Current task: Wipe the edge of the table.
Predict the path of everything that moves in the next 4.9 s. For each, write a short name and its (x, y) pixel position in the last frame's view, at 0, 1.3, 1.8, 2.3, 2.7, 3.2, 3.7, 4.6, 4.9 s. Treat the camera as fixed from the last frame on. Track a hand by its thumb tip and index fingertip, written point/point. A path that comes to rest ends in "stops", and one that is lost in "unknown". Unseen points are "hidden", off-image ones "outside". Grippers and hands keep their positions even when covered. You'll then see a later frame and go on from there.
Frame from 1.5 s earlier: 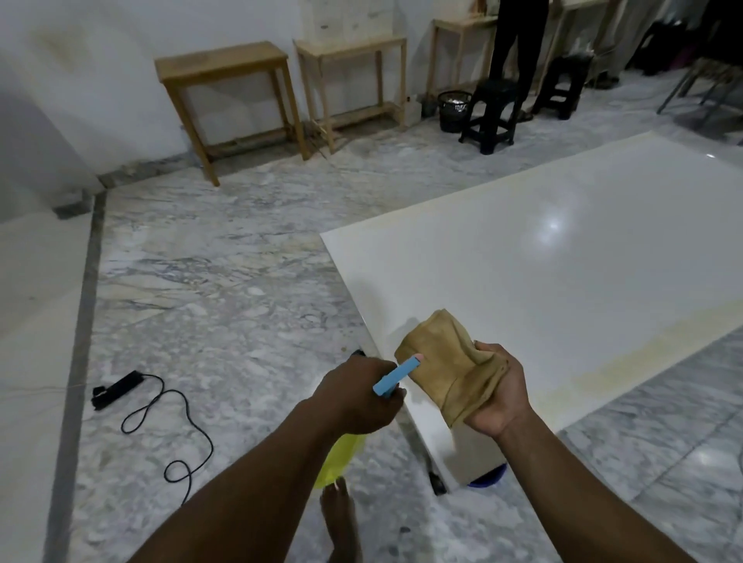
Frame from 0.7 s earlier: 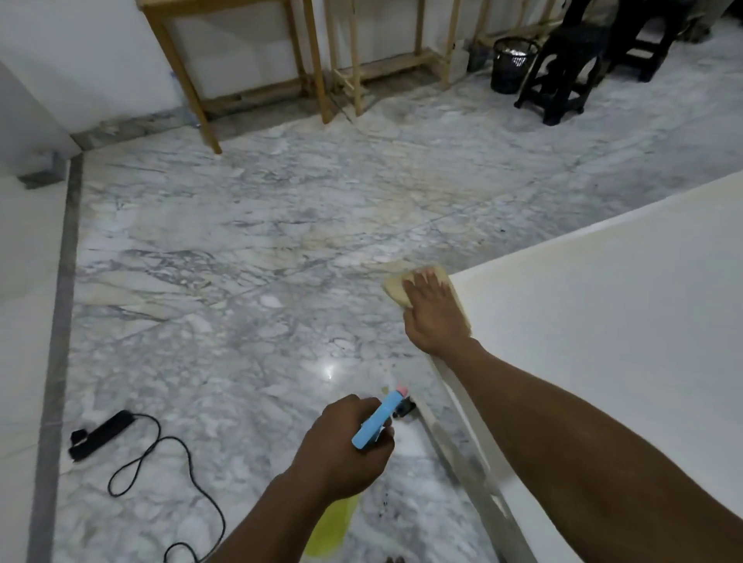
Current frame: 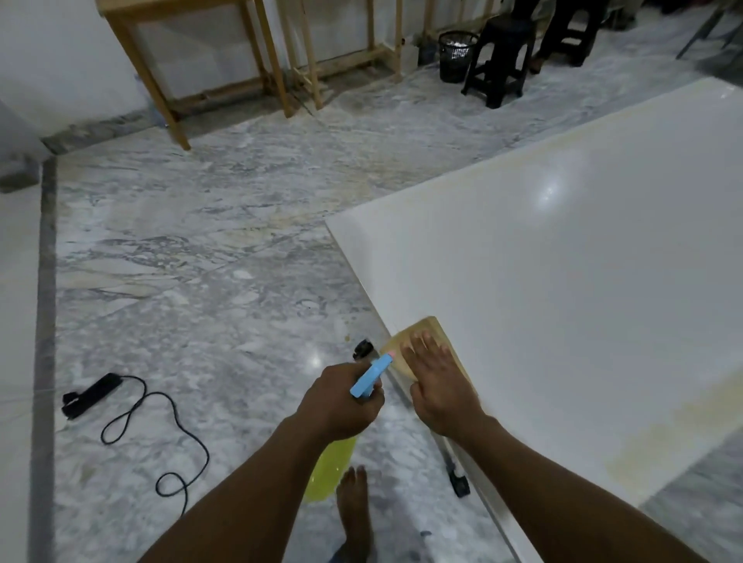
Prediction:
tan cloth: (418, 340) (421, 379) (326, 199) (333, 221) (358, 262) (484, 454) outside (581, 433) (537, 407)
yellow spray bottle with blue trigger: (338, 447) (307, 482) (240, 359) (251, 369) (278, 425) outside outside (444, 549) outside
left hand: (379, 390)/(376, 395) (370, 411)/(347, 425) (280, 306)/(275, 313) (290, 324)/(284, 333) (324, 373)/(317, 380) outside outside (513, 482)/(490, 473) (529, 478)/(508, 478)
right hand: (416, 383)/(407, 348) (441, 369)/(400, 359) (326, 218)/(330, 204) (333, 245)/(323, 211) (363, 297)/(347, 260) (485, 520)/(466, 461) outside (616, 381)/(548, 408) (539, 352)/(505, 394)

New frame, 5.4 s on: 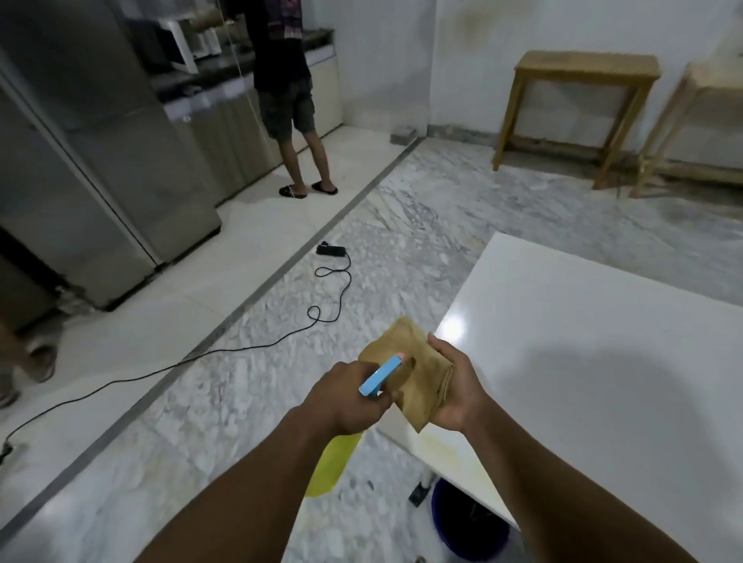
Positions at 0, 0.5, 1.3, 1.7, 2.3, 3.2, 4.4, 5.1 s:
tan cloth: (413, 369) (444, 477) (477, 466) (391, 436) (413, 442) outside outside outside
yellow spray bottle with blue trigger: (340, 445) outside outside outside outside outside hidden hidden
left hand: (393, 394)/(378, 394) (421, 555)/(392, 561) (490, 560)/outside outside outside outside unknown
right hand: (425, 336)/(394, 353) (460, 436)/(424, 455) (469, 432)/(458, 455) (391, 465)/(382, 425) (429, 473)/(404, 438) outside outside unknown

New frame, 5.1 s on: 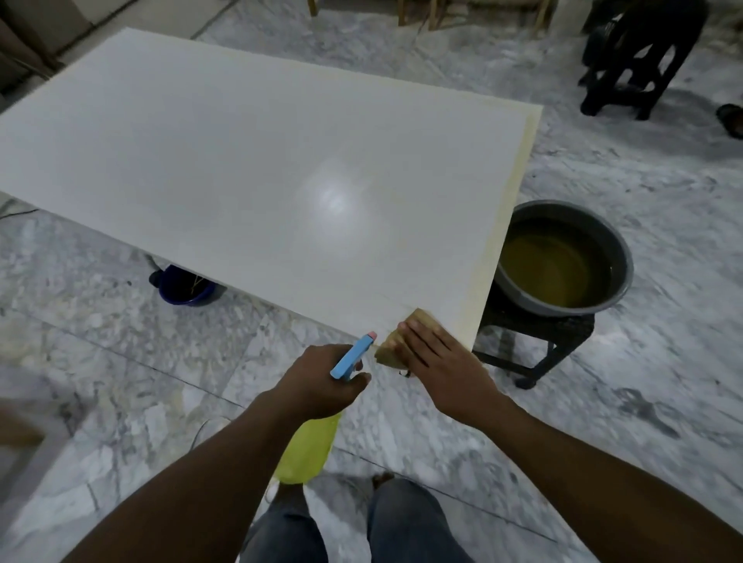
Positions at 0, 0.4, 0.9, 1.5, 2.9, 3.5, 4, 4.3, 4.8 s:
tan cloth: (406, 338) (447, 342) (194, 243) outside (0, 179) (125, 230) (230, 272) (337, 317) (482, 395)
yellow spray bottle with blue trigger: (313, 431) (279, 409) (111, 366) outside outside outside (81, 377) (226, 415) (340, 461)
left hand: (370, 369)/(359, 363) (336, 345)/(326, 341) (161, 292)/(155, 293) outside outside (22, 289)/(21, 294) (128, 312)/(127, 323) (272, 348)/(263, 352) (400, 392)/(385, 396)
right hand: (427, 371)/(402, 337) (456, 343)/(448, 304) (204, 193)/(181, 227) outside (1, 202)/outside (138, 256)/(109, 236) (243, 299)/(216, 281) (352, 346)/(320, 321) (513, 424)/(482, 374)

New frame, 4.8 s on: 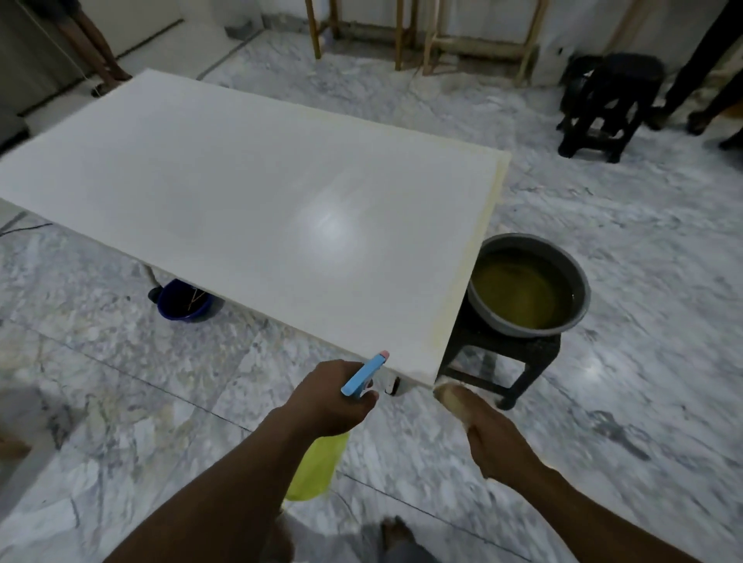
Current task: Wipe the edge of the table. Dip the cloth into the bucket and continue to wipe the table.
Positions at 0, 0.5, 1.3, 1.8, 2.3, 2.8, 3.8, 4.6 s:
tan cloth: (449, 399) (503, 310) (500, 211) (497, 142) (499, 161) (466, 246) (435, 356) (503, 128)
yellow spray bottle with blue trigger: (323, 447) (380, 370) (404, 218) (440, 174) (434, 185) (383, 262) (324, 368) (415, 192)
left hand: (376, 391)/(363, 394) (458, 336)/(442, 331) (463, 182)/(450, 188) (476, 148)/(464, 155) (467, 160)/(456, 167) (436, 226)/(425, 230) (388, 336)/(375, 337) (456, 159)/(441, 170)
right hand: (476, 425)/(448, 380) (556, 297)/(501, 291) (505, 187)/(494, 208) (490, 147)/(499, 139) (477, 171)/(491, 158) (439, 259)/(459, 241) (470, 349)/(440, 336) (493, 133)/(500, 135)

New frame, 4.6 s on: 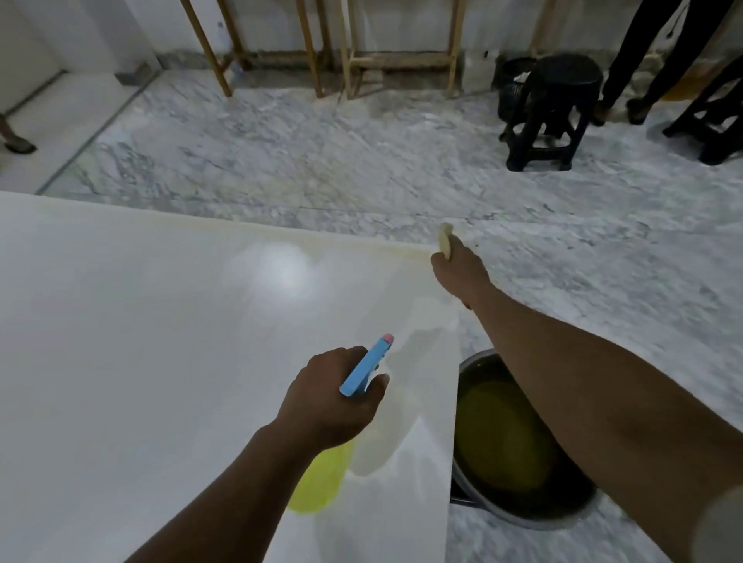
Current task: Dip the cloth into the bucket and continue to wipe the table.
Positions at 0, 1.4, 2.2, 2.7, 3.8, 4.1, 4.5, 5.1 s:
tan cloth: (447, 241) outside (480, 558) (469, 246) (423, 535) outside outside outside
yellow spray bottle with blue trigger: (325, 456) outside outside (384, 421) outside outside outside outside
left hand: (385, 372)/(366, 378) outside outside (440, 352)/(423, 356) outside outside outside outside
right hand: (434, 256)/(445, 244) outside (536, 540)/(480, 523) (468, 245)/(462, 256) (416, 556)/(423, 511) outside outside outside

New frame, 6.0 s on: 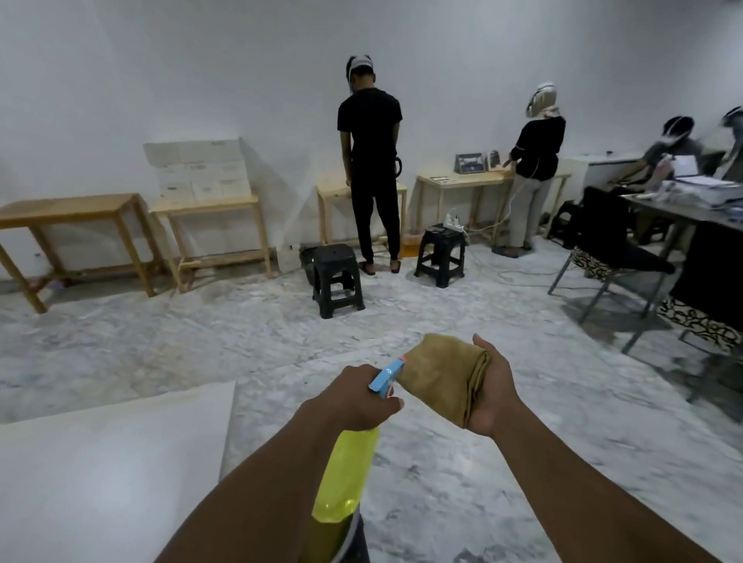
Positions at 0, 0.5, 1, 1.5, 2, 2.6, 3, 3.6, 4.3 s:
tan cloth: (443, 375) (423, 291) (382, 242) (282, 228) (190, 226) (65, 246) outside outside outside
yellow spray bottle with blue trigger: (352, 450) (361, 338) (348, 278) (262, 267) (188, 267) (95, 271) outside outside outside
left hand: (402, 399)/(383, 400) (392, 305)/(380, 310) (363, 252)/(355, 257) (269, 243)/(262, 249) (190, 245)/(183, 252) (84, 256)/(81, 257) outside outside outside
right hand: (475, 339)/(432, 349) (440, 266)/(415, 278) (387, 222)/(372, 234) (283, 209)/(270, 224) (187, 210)/(175, 221) (55, 228)/(46, 246) outside outside outside

